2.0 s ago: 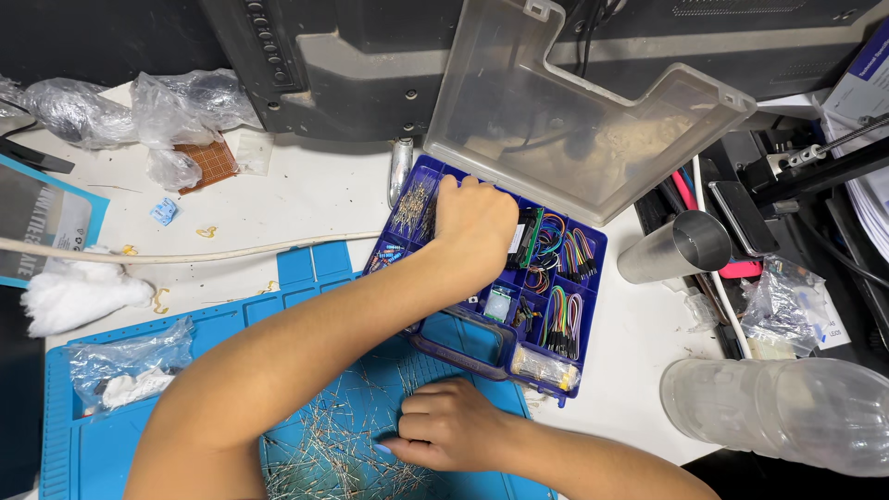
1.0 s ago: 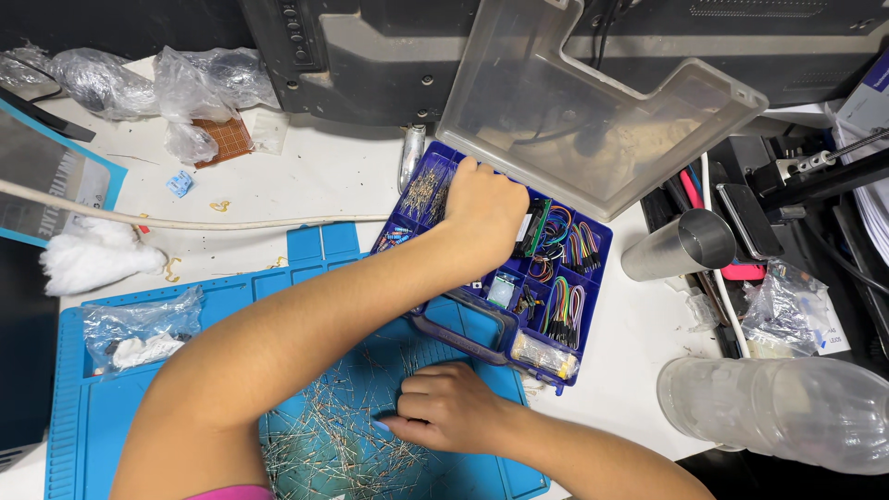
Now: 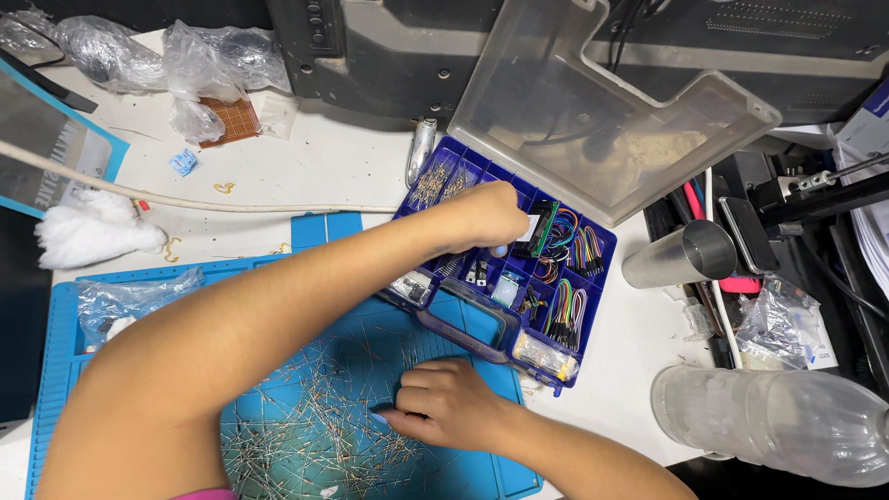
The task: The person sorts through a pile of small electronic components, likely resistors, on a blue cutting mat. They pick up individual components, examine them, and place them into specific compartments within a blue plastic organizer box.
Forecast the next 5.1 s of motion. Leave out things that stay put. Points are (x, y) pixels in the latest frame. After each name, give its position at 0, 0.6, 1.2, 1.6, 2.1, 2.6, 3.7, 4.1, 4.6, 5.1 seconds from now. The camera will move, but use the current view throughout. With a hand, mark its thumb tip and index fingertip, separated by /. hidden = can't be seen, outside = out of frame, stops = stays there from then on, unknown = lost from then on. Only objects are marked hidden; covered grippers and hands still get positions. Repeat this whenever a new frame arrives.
left hand: (499, 228)/(502, 242) (503, 236)/(497, 237) (481, 232)/(502, 207) (504, 233)/(507, 243) (490, 237)/(497, 253) (492, 240)/(500, 249) (487, 253)/(492, 260) (507, 242)/(504, 255) (494, 241)/(500, 240) (482, 229)/(505, 227)

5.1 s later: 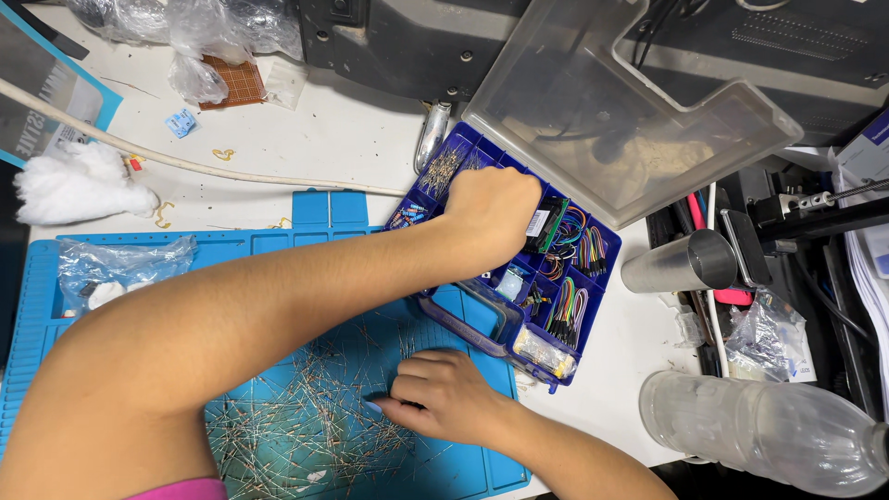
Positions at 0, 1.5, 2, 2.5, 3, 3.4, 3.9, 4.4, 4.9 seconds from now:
left hand: (490, 222)/(513, 221) (488, 229)/(510, 230) (485, 183)/(497, 180) (508, 201)/(508, 209) (497, 223)/(505, 228) (448, 219)/(450, 236) (271, 399)/(282, 380) (283, 413)/(294, 385) (277, 396)/(279, 381)
right hand: (372, 402)/(415, 402) (371, 402)/(414, 399) (375, 402)/(415, 402) (375, 399)/(416, 399) (375, 399)/(414, 397) (374, 402)/(401, 407) (363, 390)/(368, 388) (327, 414)/(334, 389) (338, 403)/(334, 405)

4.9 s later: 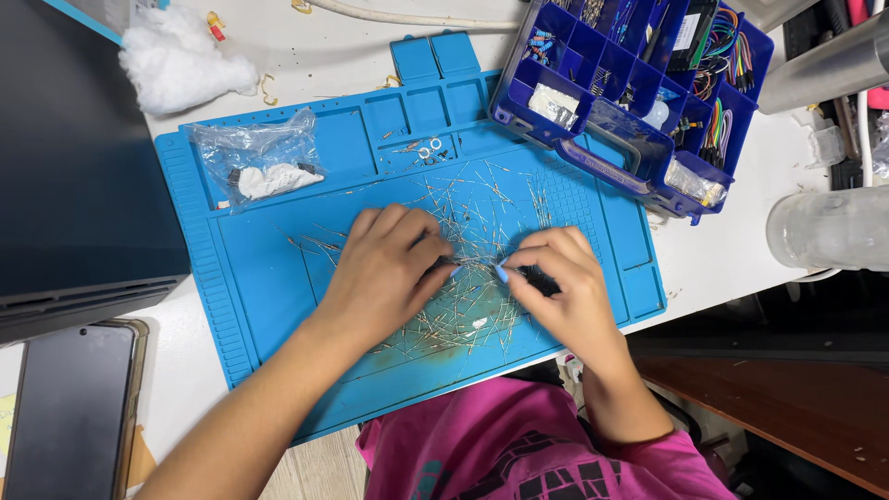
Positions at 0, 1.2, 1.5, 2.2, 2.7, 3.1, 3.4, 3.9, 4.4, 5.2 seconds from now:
small wire-lead resistor: (486, 262) (590, 188) outside hidden hidden hidden hidden hidden hidden hidden
small wire-lead resistor: hidden hidden hidden hidden (510, 288) (494, 288) (487, 282) (619, 177) outside hidden
left hand: (449, 267)/(448, 253) (473, 273)/(474, 274) (464, 277)/(462, 273) (476, 308)/(469, 282) (470, 292)/(470, 285) (483, 297)/(485, 294) (483, 297)/(483, 295) (462, 319)/(458, 288) (460, 310)/(448, 308) (496, 320)/(492, 314)
right hand: (506, 266)/(505, 267) (607, 181)/(603, 187) outside (552, 273)/(546, 260) (524, 290)/(517, 281) (502, 289)/(497, 281) (496, 288)/(490, 278) (629, 169)/(640, 156) outside (537, 324)/(536, 314)

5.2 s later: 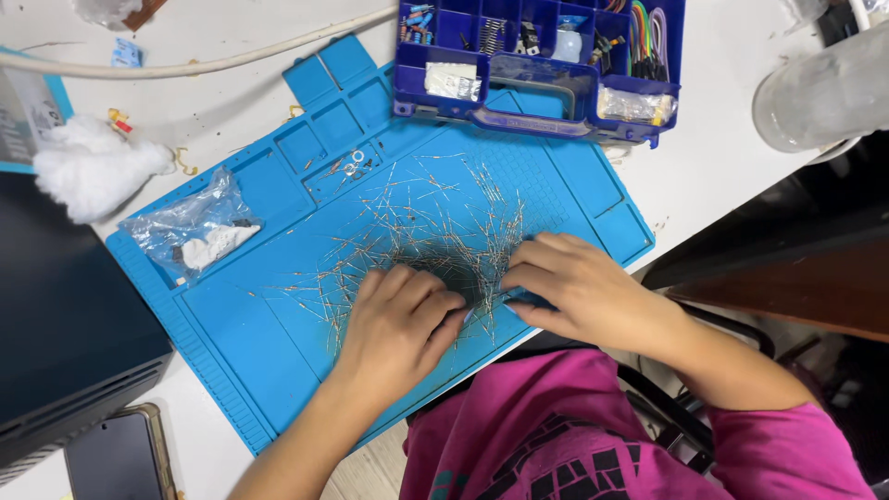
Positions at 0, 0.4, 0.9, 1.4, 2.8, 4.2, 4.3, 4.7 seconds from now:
small wire-lead resistor: hidden (487, 302) (481, 287) (578, 78) hidden hidden hidden hidden
small wire-lead resistor: hidden hidden hidden hidden (465, 266) (597, 146) (598, 96) outside
left hand: (462, 311)/(459, 305) (476, 312)/(471, 304) (472, 310)/(464, 308) (478, 312)/(464, 298) (448, 290)/(447, 293) (534, 274)/(531, 270) (533, 278)/(530, 274) (543, 293)/(533, 288)
right hand: (511, 301)/(509, 291) (500, 297)/(502, 301) (491, 284)/(479, 286) (592, 80)/(609, 59) (483, 261)/(474, 262) (603, 147)/(599, 155) (609, 96)/(605, 105) outside

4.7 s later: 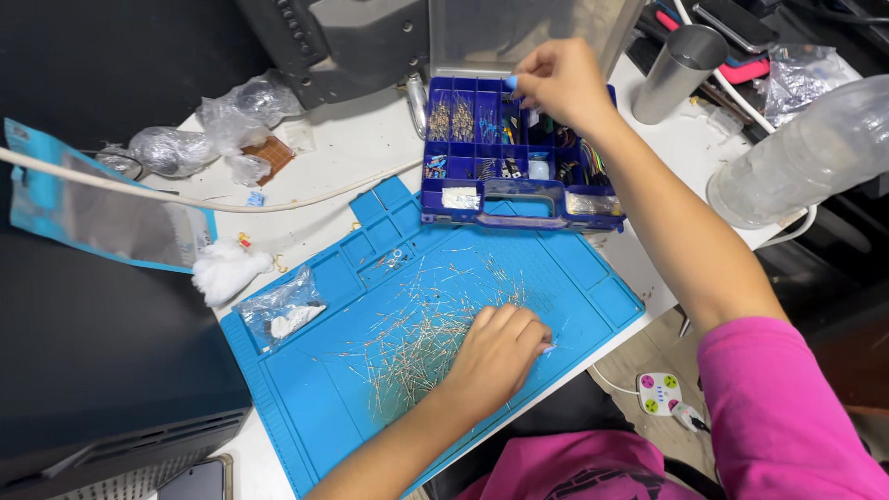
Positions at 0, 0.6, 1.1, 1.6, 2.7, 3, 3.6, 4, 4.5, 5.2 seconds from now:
small wire-lead resistor: hidden (531, 317) (509, 286) (562, 145) hidden hidden hidden hidden hidden hidden
small wire-lead resistor: hidden hidden hidden hidden (484, 250) (476, 240) (495, 92) hidden hidden hidden
left hand: (551, 346)/(542, 342) (528, 316)/(528, 316) (510, 297)/(519, 296) (575, 345)/(561, 321) (493, 264)/(496, 259) (475, 260)/(478, 257) (450, 304)/(452, 302) (452, 308)/(456, 303) (485, 327)/(481, 296) (473, 313)/(474, 298)
right hand: (510, 79)/(516, 81) (498, 103)/(495, 78) (515, 286)/(511, 280) (567, 146)/(581, 158) (490, 244)/(477, 238) (479, 233)/(473, 230) (496, 82)/(511, 97) (480, 160)/(485, 165) (501, 277)/(495, 256) (498, 279)/(493, 273)

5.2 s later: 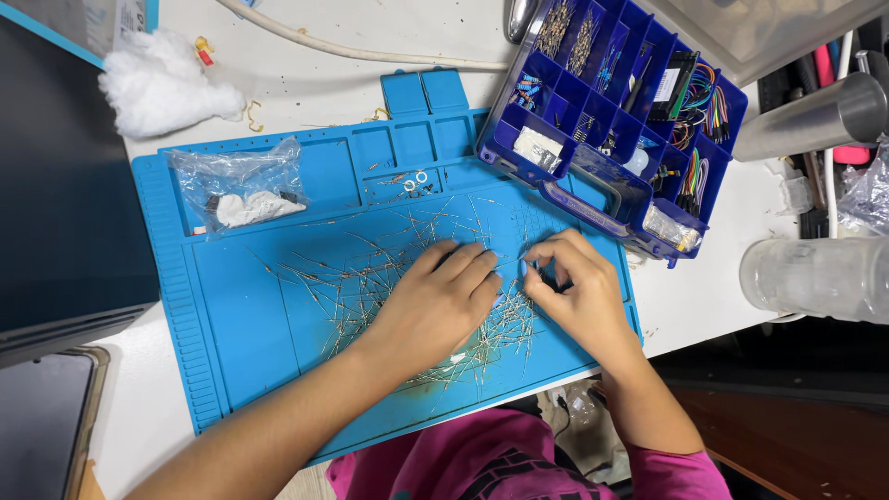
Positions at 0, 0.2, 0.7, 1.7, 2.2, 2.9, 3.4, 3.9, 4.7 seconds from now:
small wire-lead resistor: hidden hidden hidden (502, 282) (504, 291) (506, 282) (508, 278) (515, 284) (538, 263)
left hand: (487, 294)/(495, 278) (477, 280)/(479, 278) (457, 266)/(470, 266) (477, 279)/(473, 284) (496, 290)/(482, 294) (472, 284)/(474, 276) (488, 295)/(470, 298) (476, 275)/(470, 275) (491, 240)/(481, 235)
right hand: (527, 265)/(526, 258) (529, 268)/(524, 263) (521, 274)/(517, 260) (508, 284)/(510, 278) (515, 291)/(511, 288) (512, 276)/(510, 276) (516, 279)/(515, 269) (522, 291)/(522, 276) (548, 274)/(543, 253)

